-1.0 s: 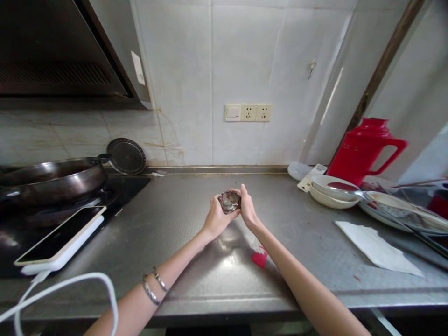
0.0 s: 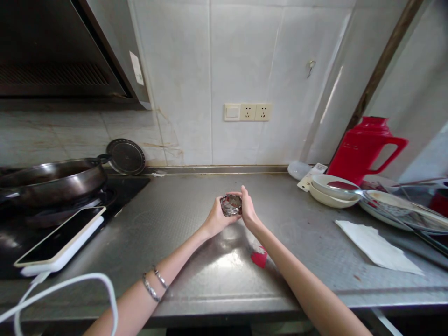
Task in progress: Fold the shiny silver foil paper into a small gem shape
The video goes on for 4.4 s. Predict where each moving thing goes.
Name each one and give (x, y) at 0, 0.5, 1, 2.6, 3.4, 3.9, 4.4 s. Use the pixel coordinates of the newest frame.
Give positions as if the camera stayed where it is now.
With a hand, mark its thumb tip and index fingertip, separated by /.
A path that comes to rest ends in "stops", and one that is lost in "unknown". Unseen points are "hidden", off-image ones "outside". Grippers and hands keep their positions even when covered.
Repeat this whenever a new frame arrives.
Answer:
crumpled shiny silver foil piece: (231, 204) (222, 200) (232, 199) (232, 203) (224, 201) (233, 204) (229, 203)
left hand: (241, 216)/(229, 198) (233, 208)/(218, 195) (237, 211)/(227, 196) unknown

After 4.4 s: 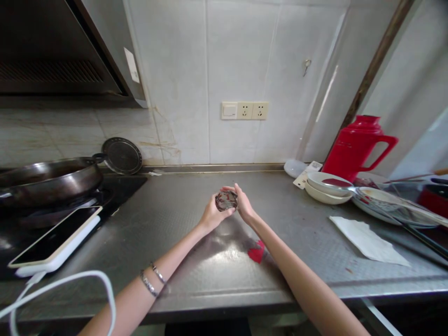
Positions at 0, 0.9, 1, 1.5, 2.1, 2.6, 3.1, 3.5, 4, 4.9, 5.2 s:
right hand: (235, 184)/(223, 189) (241, 180)/(226, 185) (240, 181)/(226, 185) (235, 186)/(225, 185) (240, 182)/(227, 187) (237, 184)/(226, 187) (234, 187)/(225, 187) (239, 183)/(226, 190) (240, 185)/(231, 193) (241, 183)/(230, 184) (244, 180)/(230, 184)

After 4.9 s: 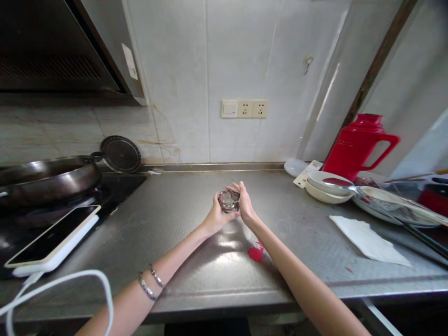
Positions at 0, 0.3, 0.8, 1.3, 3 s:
crumpled shiny silver foil piece: (229, 201) (234, 201) (230, 201) (234, 201) (219, 194)
left hand: (238, 212)/(224, 193) (238, 213)/(232, 194) (236, 211)/(228, 194) (237, 213)/(227, 191) (226, 200)/(213, 185)
right hand: (241, 182)/(230, 183) (244, 179)/(230, 183) (241, 180)/(228, 183) (245, 179)/(232, 182) (230, 198)/(226, 188)

